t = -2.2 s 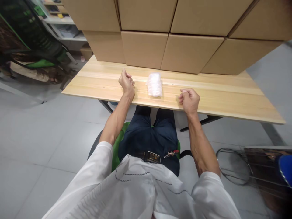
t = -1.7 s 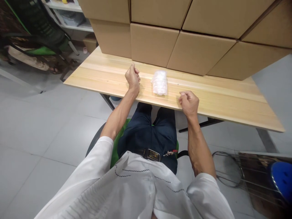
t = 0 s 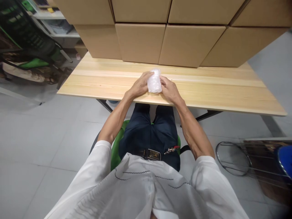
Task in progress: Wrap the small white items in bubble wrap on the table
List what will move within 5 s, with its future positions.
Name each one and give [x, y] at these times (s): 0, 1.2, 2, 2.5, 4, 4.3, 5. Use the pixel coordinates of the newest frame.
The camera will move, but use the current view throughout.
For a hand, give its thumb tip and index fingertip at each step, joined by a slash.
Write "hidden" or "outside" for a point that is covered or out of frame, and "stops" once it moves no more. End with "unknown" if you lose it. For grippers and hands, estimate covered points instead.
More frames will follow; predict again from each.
translucent bubble wrap sheet: [154, 82] [163, 74] [164, 82] [164, 81] [159, 83] [159, 85] [161, 89]
left hand: [155, 87]/[155, 75] [164, 78]/[161, 75] [159, 88]/[159, 86] [159, 85]/[156, 87] unknown
right hand: [154, 85]/[152, 77] [157, 77]/[162, 80] [167, 80]/[166, 76] [166, 84]/[168, 76] [135, 93]/[132, 82] [135, 92]/[137, 83] [158, 83]/[159, 82]

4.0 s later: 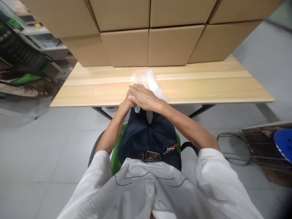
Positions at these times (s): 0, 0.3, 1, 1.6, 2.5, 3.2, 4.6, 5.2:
translucent bubble wrap sheet: [150, 85] [151, 86] [154, 90] [159, 87] [166, 87] [166, 85] [173, 81] [174, 84]
small white rounded item: hidden hidden hidden hidden [188, 82] [200, 77] [148, 89] [154, 91]
right hand: [127, 97]/[124, 87] [128, 96]/[129, 87] [150, 85]/[151, 84] [166, 80]/[163, 82] [188, 77]/[187, 70] [196, 76]/[199, 75] [143, 90]/[143, 85] [153, 91]/[150, 86]

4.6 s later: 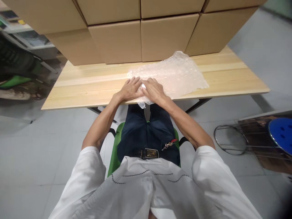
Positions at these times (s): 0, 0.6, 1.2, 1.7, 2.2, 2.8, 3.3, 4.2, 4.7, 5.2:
translucent bubble wrap sheet: [169, 77] [169, 79] [169, 79] [170, 77] [172, 75] [174, 76] [173, 77] [168, 73] [166, 72] [164, 74]
small white rounded item: [143, 86] [150, 87] [150, 86] [152, 85] [152, 86] [152, 87] [153, 88] [155, 89] [161, 90] [162, 88]
left hand: [146, 92]/[143, 80] [142, 99]/[143, 88] [138, 93]/[142, 92] [143, 85]/[146, 87] [151, 81]/[155, 80] [157, 69]/[156, 72] [155, 61]/[157, 73] [149, 93]/[151, 86] [156, 90]/[153, 93] [156, 84]/[149, 89]
right hand: [138, 87]/[138, 82] [149, 88]/[146, 82] [147, 86]/[149, 84] [148, 85]/[150, 85] [150, 86]/[152, 87] [154, 76]/[155, 85] [140, 99]/[138, 101] [159, 94]/[154, 88] [162, 95]/[160, 91] [165, 83]/[162, 88]

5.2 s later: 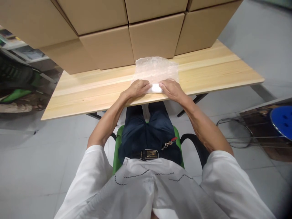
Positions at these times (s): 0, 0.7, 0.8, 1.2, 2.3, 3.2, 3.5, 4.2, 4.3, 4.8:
translucent bubble wrap sheet: [156, 74] [154, 73] [153, 71] [153, 72] [151, 71] stops
small white rounded item: [156, 88] [158, 88] [158, 87] [157, 86] [155, 84] [154, 83] [154, 82] hidden hidden hidden
left hand: [151, 85]/[144, 90] [153, 93]/[155, 88] [154, 92]/[155, 88] [156, 88]/[153, 88] [155, 79]/[149, 85] [151, 86]/[149, 83] [152, 85]/[149, 84] [154, 85]/[153, 79] [154, 83]/[151, 80] [150, 81]/[151, 73]
right hand: [159, 83]/[157, 88] [159, 83]/[159, 85] [159, 83]/[159, 85] [158, 90]/[156, 85] [156, 89]/[153, 81] [153, 85]/[153, 84] [156, 77]/[156, 82] [156, 72]/[157, 79] [158, 72]/[157, 76] [153, 77]/[156, 74]

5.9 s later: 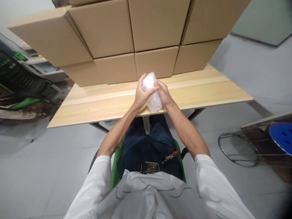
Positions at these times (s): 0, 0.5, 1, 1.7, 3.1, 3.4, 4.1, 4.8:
translucent bubble wrap sheet: [152, 92] [144, 97] [144, 99] [147, 98] [142, 95] stops
left hand: [161, 85]/[149, 71] [149, 90]/[145, 79] [147, 90]/[142, 83] [151, 100]/[144, 87] [128, 88]/[130, 96] [125, 87]/[126, 97] [115, 83]/[120, 96] [115, 83]/[122, 91]
right hand: [151, 77]/[149, 84] [145, 87]/[148, 86] [146, 90]/[145, 89] [148, 94]/[146, 91] [165, 88]/[166, 99] [164, 91]/[164, 99] [164, 95]/[163, 99] [149, 101]/[145, 88]

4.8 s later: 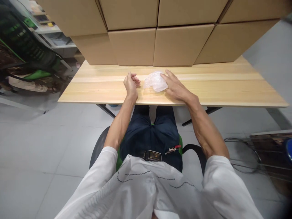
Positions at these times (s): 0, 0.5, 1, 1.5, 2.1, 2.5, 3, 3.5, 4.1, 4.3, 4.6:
translucent bubble wrap sheet: [156, 82] [151, 83] [159, 83] [167, 75] [161, 84] [161, 83] [160, 83] [159, 84] [166, 82] stops
left hand: [128, 63]/[134, 74] [131, 66]/[134, 75] [155, 83]/[155, 83] [150, 83]/[154, 82] [149, 75]/[151, 71] [157, 80]/[155, 72] [144, 82]/[148, 69] [144, 88]/[147, 88] [135, 82]/[137, 84] [153, 86]/[154, 83] [144, 89]/[149, 82]
right hand: [161, 90]/[159, 75] [154, 86]/[156, 81] [160, 78]/[162, 78] [168, 81]/[167, 81] [178, 86]/[173, 86] [159, 97]/[153, 92] [164, 96]/[158, 95] [169, 95]/[164, 94] [181, 94]/[175, 92] [182, 94]/[177, 92] [188, 94]/[181, 90]

